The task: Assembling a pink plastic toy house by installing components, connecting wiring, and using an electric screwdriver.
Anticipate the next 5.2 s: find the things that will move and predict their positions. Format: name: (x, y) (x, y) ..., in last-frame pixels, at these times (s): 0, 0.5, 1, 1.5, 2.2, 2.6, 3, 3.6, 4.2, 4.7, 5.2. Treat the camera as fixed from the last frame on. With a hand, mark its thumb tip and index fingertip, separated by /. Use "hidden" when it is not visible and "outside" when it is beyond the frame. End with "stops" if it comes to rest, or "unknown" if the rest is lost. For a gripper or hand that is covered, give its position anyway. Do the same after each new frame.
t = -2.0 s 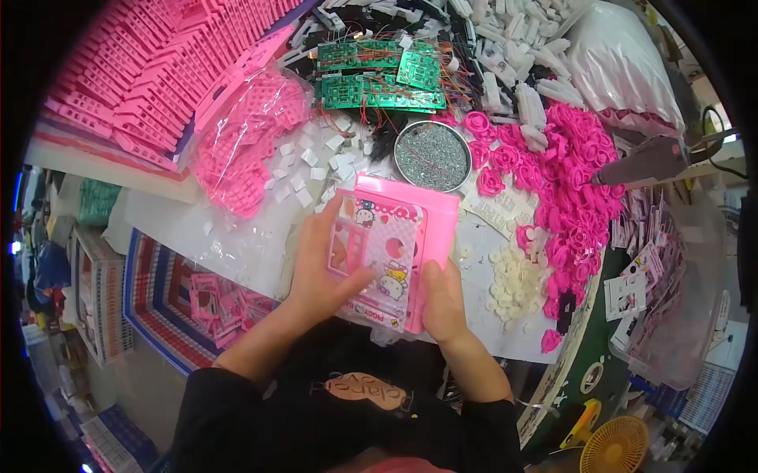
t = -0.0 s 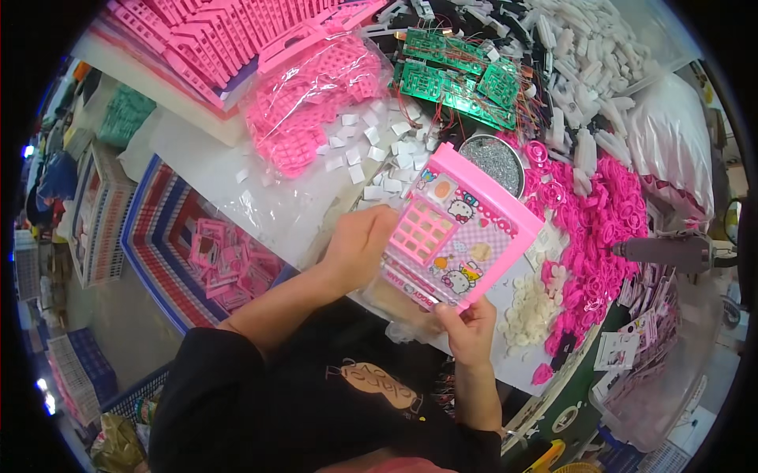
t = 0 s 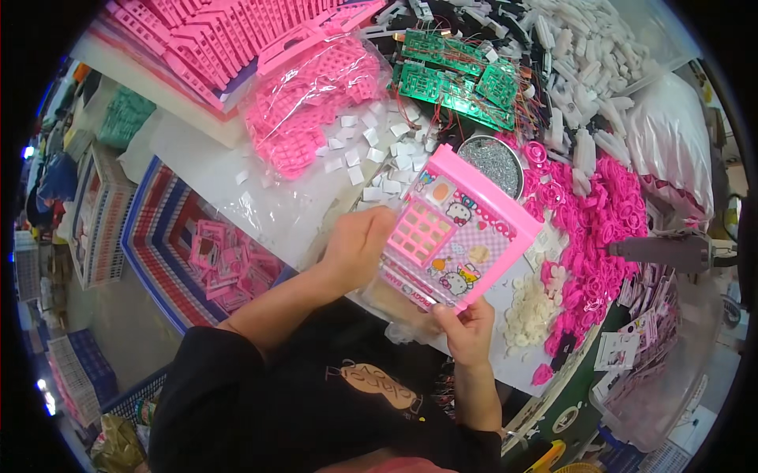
pink plastic toy panel: (455, 233) (473, 268) (440, 268) (437, 262) stops
gray electric screwdriver: (663, 252) (663, 252) (663, 252) (663, 252) (663, 252) (663, 252) (663, 252) (663, 252) (614, 245) (560, 336) (566, 323)
small white plastic disc: hidden hidden hidden hidden (455, 277) hidden hidden hidden (441, 285) hidden hidden
left hand: (389, 220)/(387, 236) (422, 261)/(428, 242) (375, 295)/(410, 286) (404, 305)/(434, 284) (433, 277)/(440, 260) (414, 278)/(432, 255) (415, 278)/(431, 256) (481, 186)/(482, 179) (479, 230)/(474, 229) (438, 306)/(442, 300) (419, 312)/(438, 293)
right hand: (436, 309)/(439, 284) (481, 267)/(494, 238) (446, 301)/(465, 257) (490, 232)/(502, 230) (459, 282)/(465, 273) (449, 283)/(453, 278) (448, 286)/(455, 281) (447, 286)/(459, 282) (583, 246)/(592, 188) (523, 352)/(539, 315) (529, 323)/(547, 294)

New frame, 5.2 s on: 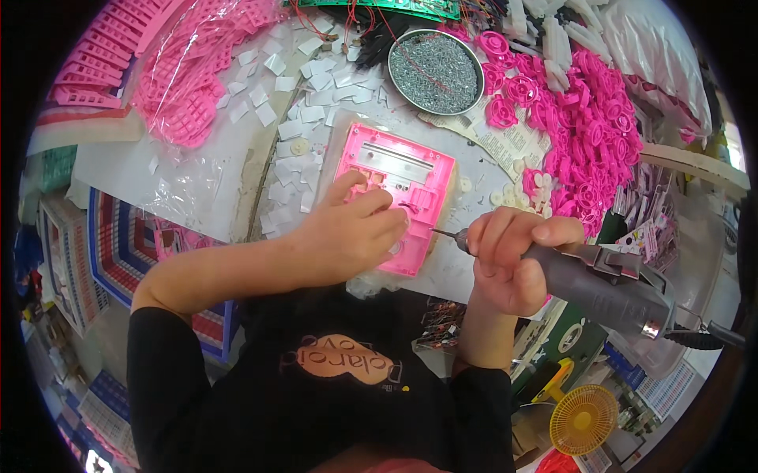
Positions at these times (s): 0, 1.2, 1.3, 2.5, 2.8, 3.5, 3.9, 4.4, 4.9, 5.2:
gray electric screwdriver: (574, 279) (533, 236) (550, 237) (686, 99) stops
pink button keypad: hidden hidden hidden (362, 268) (358, 268) (358, 185) (357, 190) (356, 197) hidden hidden
wired circuit board, green with brown back: outside outside outside outside outside outside outside outside (370, 168) (346, 189)
left hand: (382, 256)/(400, 231) (373, 232)/(382, 220) (367, 220)/(375, 206) (353, 257)/(345, 245) (324, 265)/(338, 242) (279, 131)/(284, 115) outside outside (342, 180)/(332, 118) (336, 216)/(359, 191)
right hand: (521, 275)/(542, 230) (462, 240)/(476, 199) (482, 240)/(498, 195) (380, 275)/(376, 263) (375, 275)/(368, 255) (345, 266)/(354, 190) (339, 272)/(350, 192) (360, 260)/(371, 180) (419, 161)/(421, 136) (446, 143)/(428, 135)

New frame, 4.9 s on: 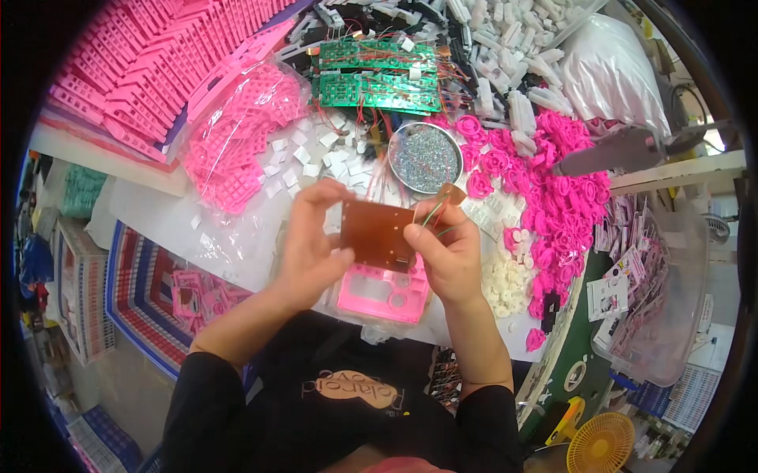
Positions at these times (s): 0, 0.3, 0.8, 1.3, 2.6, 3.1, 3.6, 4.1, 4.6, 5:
wired circuit board, green with brown back: (378, 235) (361, 252) (348, 256) (374, 275) (382, 259) (376, 254) (374, 252) (371, 256) (368, 256) (383, 251)
left hand: (360, 242)/(352, 199) (354, 272)/(370, 254) (339, 275)/(369, 239) (364, 291)/(388, 278) (338, 349)/(348, 321) (357, 308)/(365, 272) (347, 305)/(363, 271) (406, 172)/(402, 167) (428, 152)/(417, 151) (371, 261)/(368, 258)
right hand: (411, 228)/(412, 210) (427, 213)/(416, 209) (399, 231)/(395, 234) (407, 283)/(398, 272) (387, 255)/(390, 239) (383, 274)/(386, 250) (378, 286)/(377, 253) (366, 293)/(372, 264) (365, 295)/(369, 262) (371, 297)/(374, 264)

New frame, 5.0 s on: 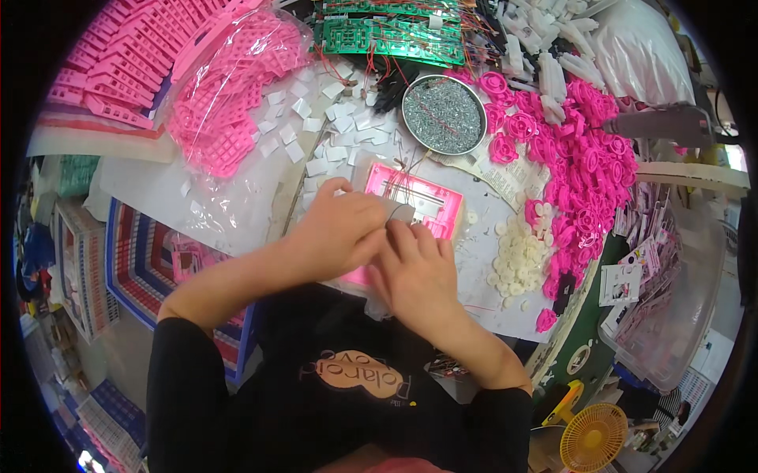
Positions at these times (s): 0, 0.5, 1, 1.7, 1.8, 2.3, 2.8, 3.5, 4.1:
gray electric screwdriver: (661, 125) (661, 125) outside (513, 224) (497, 221) (492, 228) (513, 225) (514, 231) (531, 282)
left hand: (380, 229)/(376, 226) (376, 252)/(375, 248) (369, 246)/(374, 242) (358, 234)/(360, 231) (359, 237)/(361, 233) (374, 246)/(376, 240) (381, 250)/(379, 242) (379, 254)/(375, 247) (408, 247)/(405, 231)
right hand: (378, 269)/(382, 233) (591, 147)/(646, 107) (322, 12)/outside (385, 217)/(410, 189) (379, 218)/(402, 191) (410, 225)/(431, 202) (448, 206)/(468, 191) (435, 221)/(453, 192) (465, 275)/(483, 236)

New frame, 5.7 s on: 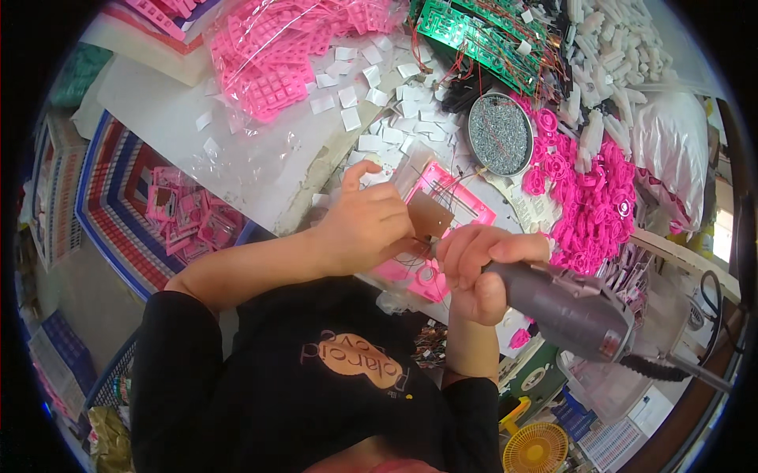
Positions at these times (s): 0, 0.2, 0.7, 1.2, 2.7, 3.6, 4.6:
gray electric screwdriver: (542, 298) (538, 248) (533, 226) (656, 260) stops
left hand: (406, 243)/(406, 233) (396, 230)/(392, 217) (405, 270)/(407, 260) (383, 288)/(402, 271) (392, 256)/(397, 249) (392, 257)/(396, 249) (401, 263)/(399, 263)
right hand: (481, 281)/(501, 249) (466, 216)/(486, 201) (442, 196)/(468, 181) (514, 253)/(582, 240) (413, 257)/(418, 252) (418, 260)/(419, 256) (411, 273)/(418, 264)

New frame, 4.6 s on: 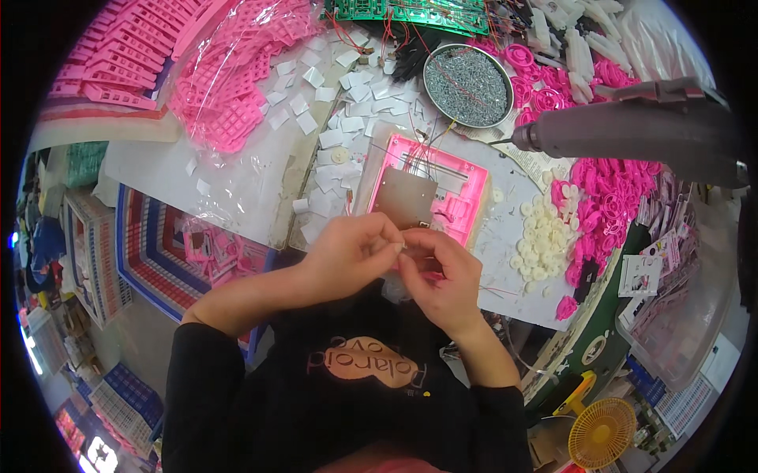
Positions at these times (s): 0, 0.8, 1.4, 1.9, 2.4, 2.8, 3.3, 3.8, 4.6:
left hand: (394, 247)/(394, 248) (385, 233)/(390, 223) (382, 239)/(392, 229) (362, 185)/(363, 161) (370, 186)/(351, 194) (385, 211)/(384, 207) (395, 256)/(398, 247) (355, 253)/(372, 234) (404, 293)/(422, 278)
right hand: (405, 255)/(408, 245) (405, 256)/(399, 245) (398, 253)/(394, 240) (403, 269)/(388, 244) (394, 261)/(383, 228) (394, 274)/(388, 244) (413, 265)/(417, 242) (442, 288)/(441, 279) (439, 284)/(440, 275)

